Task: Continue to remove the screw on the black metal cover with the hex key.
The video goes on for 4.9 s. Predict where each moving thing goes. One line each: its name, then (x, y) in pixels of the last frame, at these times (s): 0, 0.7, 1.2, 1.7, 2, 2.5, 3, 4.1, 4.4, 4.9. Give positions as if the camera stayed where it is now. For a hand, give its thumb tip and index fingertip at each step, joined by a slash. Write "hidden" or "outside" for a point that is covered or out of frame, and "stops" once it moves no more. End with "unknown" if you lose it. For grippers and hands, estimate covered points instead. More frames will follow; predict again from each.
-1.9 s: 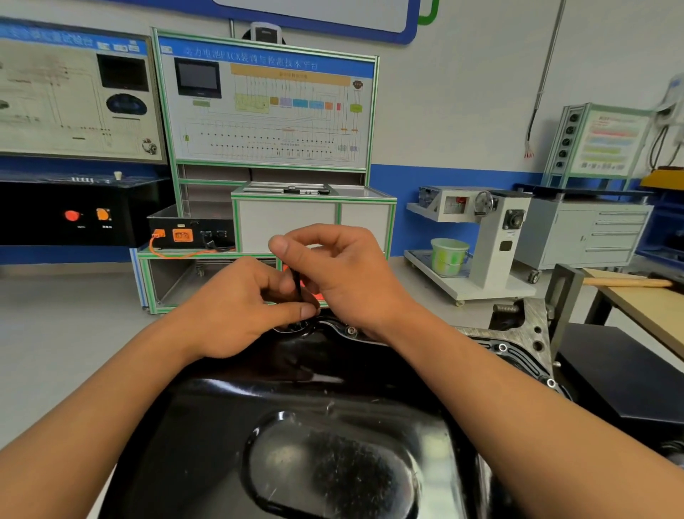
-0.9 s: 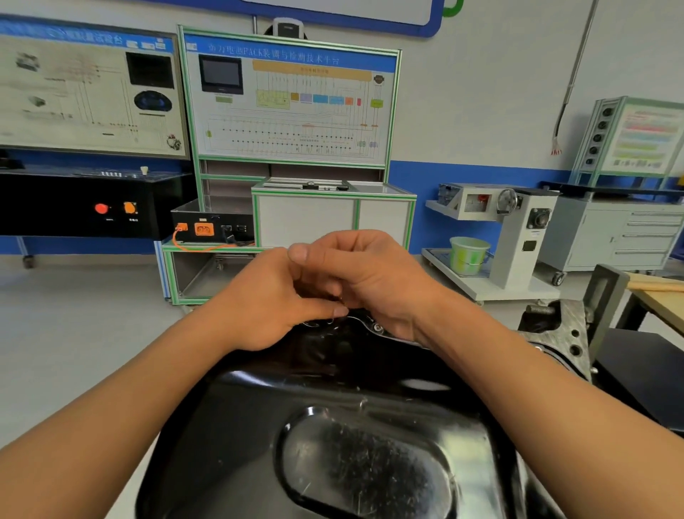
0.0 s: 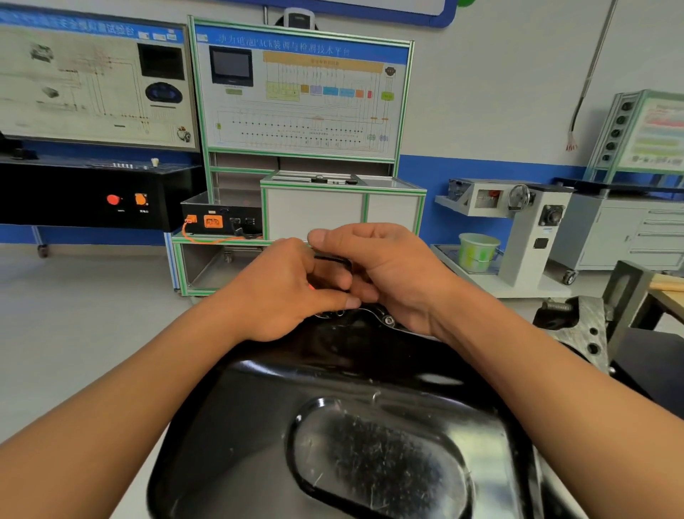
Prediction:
black L-shaped hex key: (347, 270) (339, 265) (349, 275) (347, 265) (349, 282) (342, 265) (343, 281) (342, 257) (338, 258) (343, 273)
left hand: (358, 302)/(360, 300) (356, 301)/(341, 307) (359, 293)/(353, 297) (358, 299)/(343, 302) (359, 300)/(345, 308) (355, 294)/(349, 295) (355, 297)/(348, 302) (346, 291)/(346, 298) (351, 296)/(338, 295) (348, 299)/(354, 293)
right hand: (307, 240)/(318, 262) (313, 225)/(314, 262) (340, 258)/(342, 256) (301, 233)/(319, 265) (329, 274)/(334, 267) (354, 225)/(339, 235) (322, 272)/(322, 262) (319, 277)/(340, 269) (322, 273)/(338, 274) (327, 268)/(323, 267)

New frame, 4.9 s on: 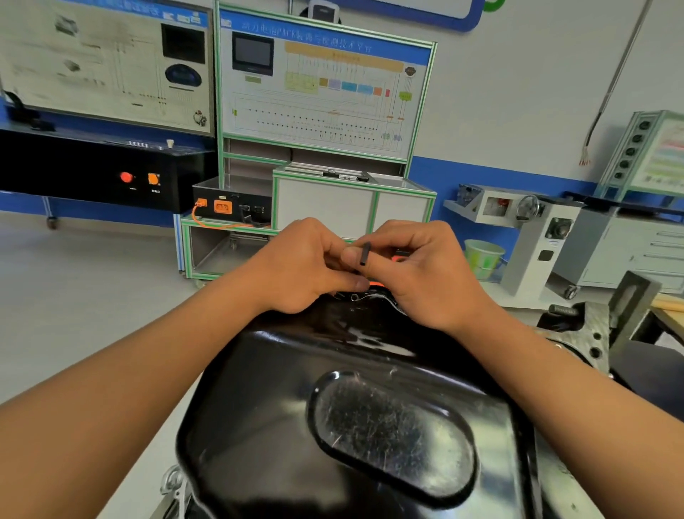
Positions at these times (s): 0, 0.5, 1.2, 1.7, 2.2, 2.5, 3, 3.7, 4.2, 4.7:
black L-shaped hex key: (363, 258) (362, 253) (361, 247) (360, 247) (354, 246) (364, 248) (352, 251) (353, 249) stops
left hand: (365, 284)/(372, 278) (366, 279)/(375, 266) (366, 282)/(368, 274) (368, 283)/(372, 273) (369, 276)/(355, 278) (368, 284)/(375, 276) (364, 280)/(351, 276) (354, 276)/(361, 279) (359, 282)/(377, 270) (371, 278)/(359, 277)
right hand: (350, 251)/(346, 250) (354, 244)/(348, 246) (347, 254)/(336, 253) (348, 253)/(337, 252) (350, 262)/(348, 247) (350, 259)/(345, 258) (340, 269)/(340, 246) (340, 268)/(345, 255) (352, 254)/(343, 260) (343, 258)/(352, 251)

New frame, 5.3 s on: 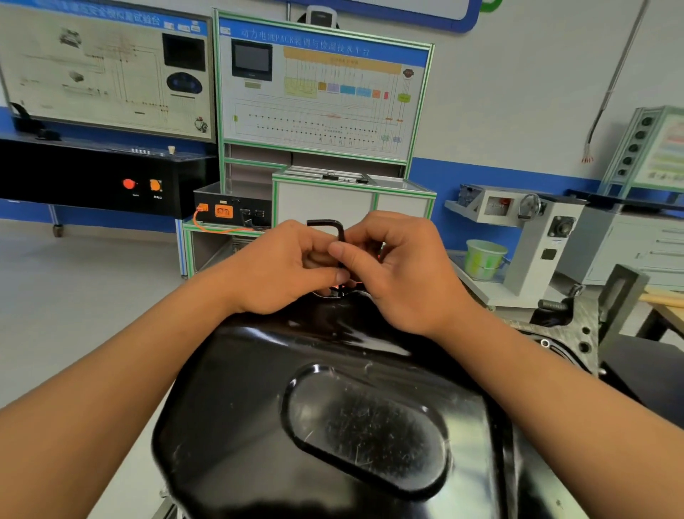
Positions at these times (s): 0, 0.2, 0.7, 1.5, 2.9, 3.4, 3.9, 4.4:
black L-shaped hex key: (341, 238) (343, 236) (340, 236) (324, 224) hidden (331, 230) (328, 229) (344, 249)
left hand: (348, 277)/(361, 277) (347, 273)/(365, 270) (349, 277)/(362, 277) (342, 271)/(345, 278) (337, 272)/(341, 278) (352, 272)/(326, 273) (347, 272)/(332, 276) (345, 280)/(338, 294)
right hand: (335, 248)/(336, 253) (336, 245)/(339, 250) (324, 245)/(341, 258) (335, 231)/(314, 219) (318, 198)/(313, 240) (302, 238)/(303, 241) (314, 235)/(305, 228) (323, 205)/(322, 252)

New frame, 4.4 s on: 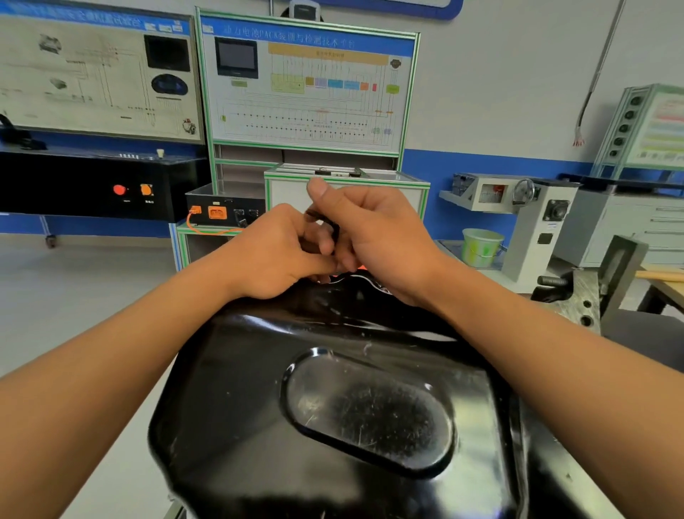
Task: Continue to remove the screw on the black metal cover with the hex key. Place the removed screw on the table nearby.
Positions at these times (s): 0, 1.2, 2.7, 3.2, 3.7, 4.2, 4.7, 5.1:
black L-shaped hex key: (335, 232) (364, 230) hidden hidden outside (442, 201) (398, 228) (393, 248)
left hand: (338, 265)/(331, 277) (342, 282)/(308, 257) unknown
right hand: (311, 187)/(313, 237) (374, 179)/(365, 197) unknown

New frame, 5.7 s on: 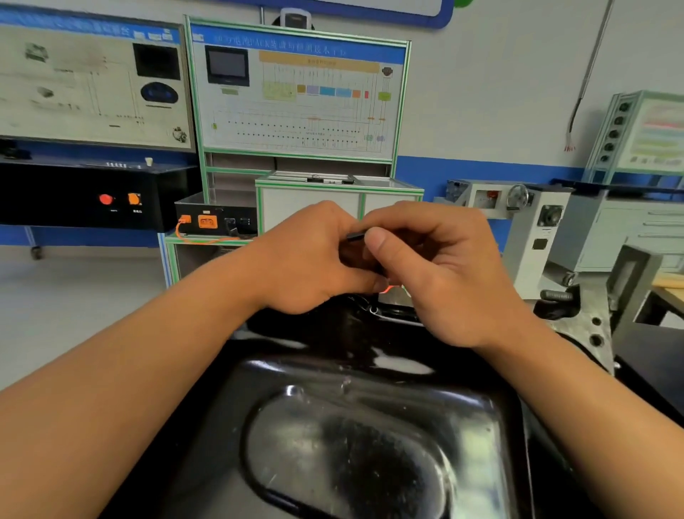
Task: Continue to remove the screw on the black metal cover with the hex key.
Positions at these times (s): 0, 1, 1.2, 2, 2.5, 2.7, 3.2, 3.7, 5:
black L-shaped hex key: (373, 265) (355, 239) (361, 239) (368, 257) (365, 236) (369, 232) (361, 236) (370, 229) (371, 242)
small silver screw: (373, 310) (367, 296) stops
left hand: (388, 281)/(381, 279) (355, 271)/(327, 265) (362, 275)/(339, 268) (367, 271)/(354, 283) (366, 273)/(353, 285) (360, 268)/(339, 279) (366, 270)/(353, 284) (374, 277)/(378, 279) (378, 281)/(366, 287)
right hand: (371, 232)/(349, 228) (362, 202)/(347, 209) (359, 191)/(352, 221) (362, 217)/(342, 205) (333, 235)/(342, 247) (335, 232)/(350, 240) (373, 196)/(348, 212) (348, 224)/(369, 202) (367, 192)/(354, 201)

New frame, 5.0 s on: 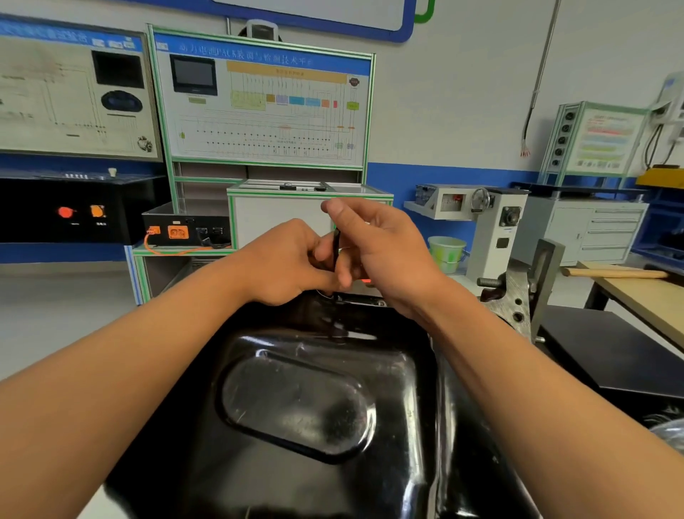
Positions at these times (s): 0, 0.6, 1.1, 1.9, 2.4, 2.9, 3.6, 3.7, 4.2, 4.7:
black L-shaped hex key: (336, 248) (333, 296) (330, 239) (338, 291) (339, 248) (342, 239) (344, 249) (345, 250) (336, 243) (327, 237)
left hand: (345, 283)/(334, 289) (336, 280)/(331, 280) (344, 279)/(337, 269) (339, 274)/(322, 280) (358, 263)/(343, 265) (347, 276)/(328, 277) (353, 278)/(336, 271) (350, 280)/(322, 281) (346, 277)/(346, 282) (348, 273)/(330, 275)
right hand: (330, 205)/(319, 213) (314, 228)/(299, 242) (332, 215)/(319, 210) (304, 222)/(322, 274) (347, 213)/(349, 189) (303, 239)/(306, 237) (349, 204)/(352, 190) (348, 203)/(346, 199) (302, 231)/(304, 260) (336, 223)/(336, 197)

